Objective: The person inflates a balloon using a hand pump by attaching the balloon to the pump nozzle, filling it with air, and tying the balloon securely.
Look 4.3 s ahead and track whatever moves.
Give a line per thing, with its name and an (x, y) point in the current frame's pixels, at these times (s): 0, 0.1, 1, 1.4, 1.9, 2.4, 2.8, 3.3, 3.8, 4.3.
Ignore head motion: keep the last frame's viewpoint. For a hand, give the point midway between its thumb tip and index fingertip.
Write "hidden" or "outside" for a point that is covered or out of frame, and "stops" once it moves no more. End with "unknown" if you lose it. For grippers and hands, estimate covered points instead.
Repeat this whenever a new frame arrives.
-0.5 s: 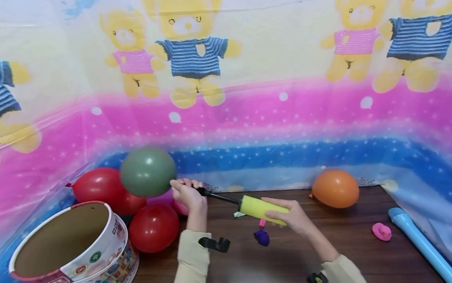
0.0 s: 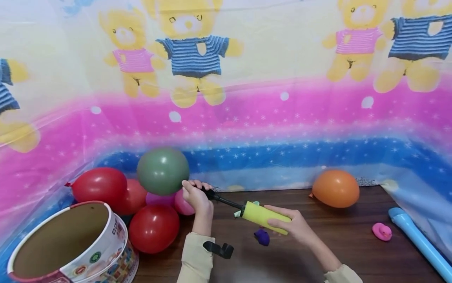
yellow and black hand pump: (257, 214) (259, 214) (290, 213) (291, 216) (296, 221) stops
dark green balloon: (163, 171) (162, 164) (157, 159) (167, 158) (193, 156) (215, 160) (221, 166) (208, 164) (215, 161) (249, 178)
left hand: (186, 180) (184, 178) (178, 178) (188, 180) (208, 180) (232, 178) (231, 185) (216, 181) (220, 187) (241, 200)
right hand: (262, 209) (265, 209) (295, 210) (295, 210) (264, 192) (227, 183) (230, 193) (230, 221) (253, 210) (255, 178)

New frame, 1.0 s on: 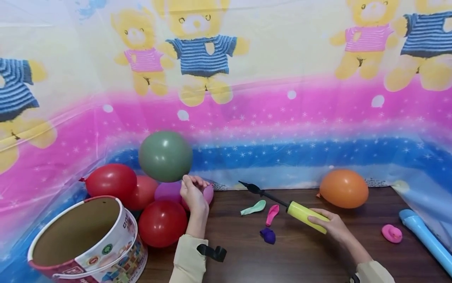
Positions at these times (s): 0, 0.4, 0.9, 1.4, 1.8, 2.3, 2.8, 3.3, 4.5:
yellow and black hand pump: (297, 211) (297, 214) (303, 219) stops
dark green balloon: (166, 156) (176, 155) (200, 154) (222, 158) (228, 164) (215, 162) (222, 159) (255, 176) (265, 223)
left hand: (186, 175) (195, 177) (215, 178) (239, 176) (237, 183) (223, 179) (227, 185) (248, 198) (240, 195)
right hand: (302, 209) (301, 209) (270, 191) (234, 181) (236, 191) (236, 218) (259, 209) (262, 177) (242, 195)

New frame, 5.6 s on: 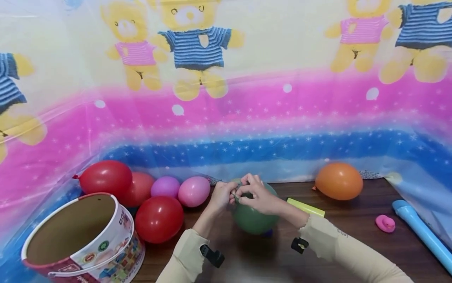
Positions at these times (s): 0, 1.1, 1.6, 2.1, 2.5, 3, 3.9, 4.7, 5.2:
dark green balloon: (255, 211) (258, 201) (243, 173) (252, 188) (261, 203) (263, 222) (253, 219) (205, 189) (171, 172)
left hand: (229, 187) (250, 180) (263, 190) (258, 197) (261, 174) (261, 186) (250, 182) (198, 158) (158, 144)
right hand: (234, 197) (252, 177) (265, 177) unknown

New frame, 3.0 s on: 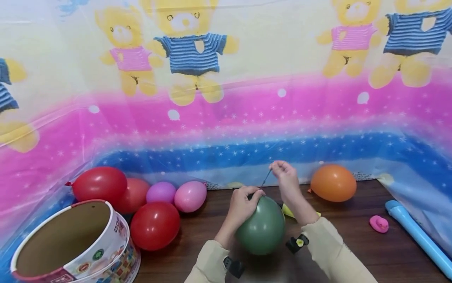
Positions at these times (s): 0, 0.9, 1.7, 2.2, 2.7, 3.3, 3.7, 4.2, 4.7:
dark green balloon: (261, 226) (250, 222) (202, 193) (169, 177) (153, 170) (154, 175) stops
left hand: (258, 190) (247, 185) (195, 163) (154, 149) (131, 151) (123, 151) (127, 146) (201, 168) (230, 198)
right hand: (265, 163) (252, 181) (289, 196) (294, 206) (296, 209) stops

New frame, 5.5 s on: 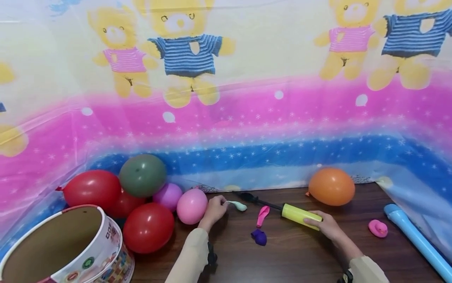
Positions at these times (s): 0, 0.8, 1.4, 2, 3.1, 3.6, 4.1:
yellow and black hand pump: (291, 212) (284, 212) (285, 211) (279, 206) (245, 217) (233, 207) (220, 197)
mint green balloon: (238, 206) (208, 185) (211, 185) (221, 184) (199, 160) (179, 164) (166, 159)
left hand: (223, 200) (206, 181) (211, 180) (223, 181) (199, 169) (187, 170) (177, 167)
right hand: (298, 212) (294, 211) (295, 211) (287, 205) (248, 217) unknown

